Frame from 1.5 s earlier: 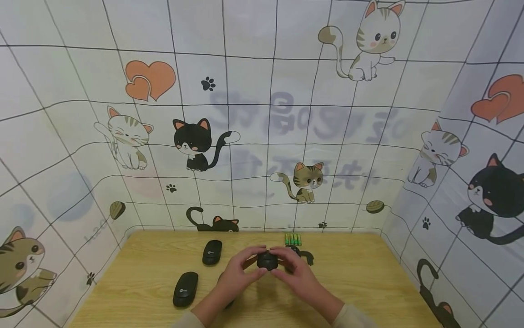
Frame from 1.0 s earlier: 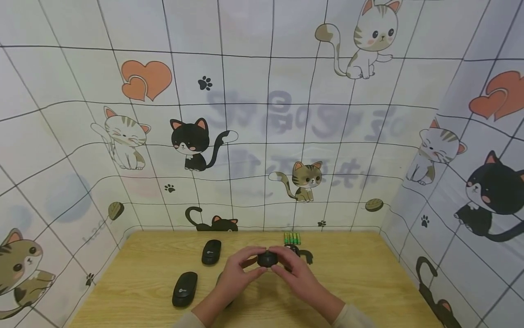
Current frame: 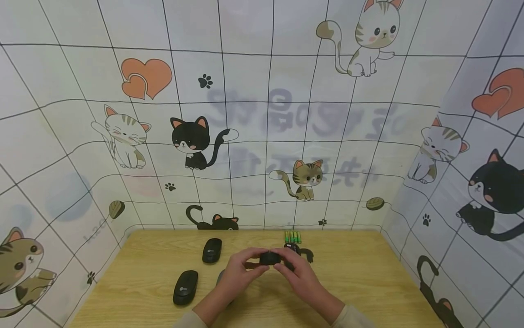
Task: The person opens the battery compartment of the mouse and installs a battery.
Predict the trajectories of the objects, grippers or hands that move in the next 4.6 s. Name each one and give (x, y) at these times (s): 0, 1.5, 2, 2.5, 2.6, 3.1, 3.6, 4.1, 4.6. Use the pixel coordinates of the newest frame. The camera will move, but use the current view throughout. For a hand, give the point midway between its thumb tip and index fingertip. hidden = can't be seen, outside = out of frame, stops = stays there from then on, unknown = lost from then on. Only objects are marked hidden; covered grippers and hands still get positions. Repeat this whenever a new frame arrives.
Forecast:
black wireless mouse: (270, 259) (269, 274) (271, 278) stops
black curved battery cover: hidden (270, 256) (272, 260) (272, 260) (272, 259) (278, 250) (281, 248) (291, 244) (302, 244)
right hand: (275, 258) (274, 263) (276, 268) (276, 267) (276, 266) (281, 255) (285, 252) (296, 247) (306, 246)

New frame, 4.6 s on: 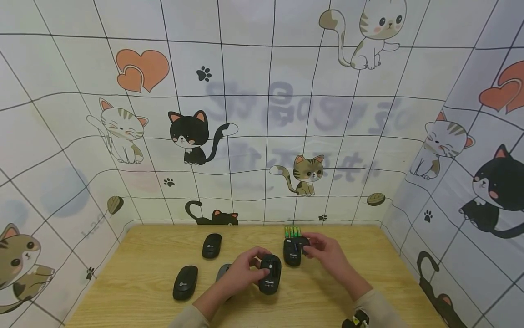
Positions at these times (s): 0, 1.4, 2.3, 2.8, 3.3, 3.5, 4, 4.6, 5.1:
black curved battery cover: (302, 241) (322, 244) (320, 248) stops
right hand: (307, 242) (327, 245) (326, 249) (324, 244) (309, 232) (306, 230) stops

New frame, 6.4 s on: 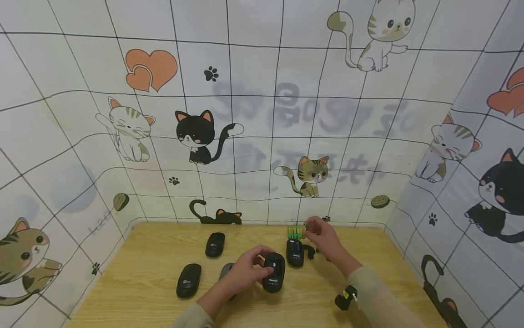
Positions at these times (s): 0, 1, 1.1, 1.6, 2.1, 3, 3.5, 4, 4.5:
green battery: (304, 231) (295, 237) (294, 239) (287, 248) (283, 255) (279, 262) stops
right hand: (307, 229) (298, 237) (296, 238) (290, 245) (285, 251) (281, 257) stops

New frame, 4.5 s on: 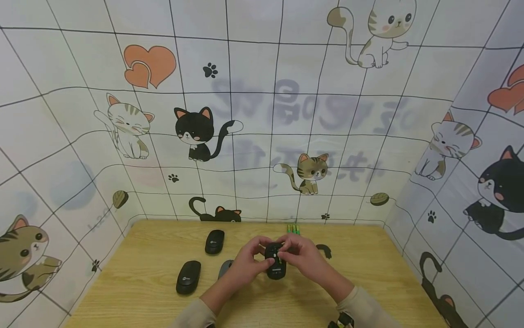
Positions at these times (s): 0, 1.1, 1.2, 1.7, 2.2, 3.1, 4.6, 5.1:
black wireless mouse: (276, 261) (278, 262) (278, 262) (278, 262) (277, 260) (276, 256) (277, 245) (276, 245)
green battery: (280, 256) (282, 257) (282, 257) (282, 257) (281, 252) (281, 250) (280, 240) (280, 241)

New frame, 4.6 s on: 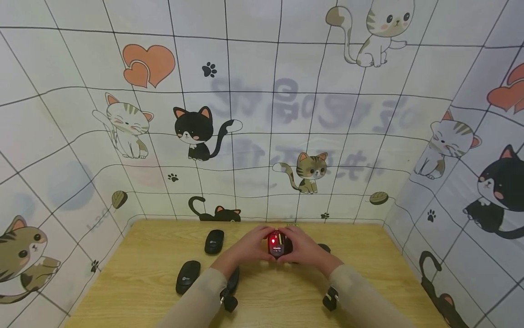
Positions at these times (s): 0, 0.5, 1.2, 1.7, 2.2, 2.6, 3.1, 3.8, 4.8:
left hand: (280, 245) (281, 247) (280, 249) (279, 250) (279, 249) (279, 247) (267, 246) (246, 260) (233, 280)
right hand: (280, 245) (279, 247) (280, 250) (279, 251) (279, 250) (280, 249) (271, 247) (247, 264) (231, 280)

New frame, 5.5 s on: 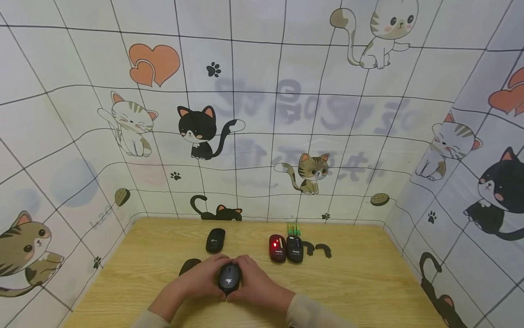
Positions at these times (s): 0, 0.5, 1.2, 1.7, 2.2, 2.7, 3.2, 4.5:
grey wireless mouse: (229, 277) (236, 271) (252, 264) (263, 263) (267, 260) (269, 256) (270, 254) (271, 267)
left hand: (235, 281) (242, 272) (256, 264) (266, 263) (270, 260) (272, 257) (273, 255) (274, 253)
right hand: (232, 283) (239, 274) (255, 265) (266, 264) (271, 263) (275, 259) (275, 254) (275, 253)

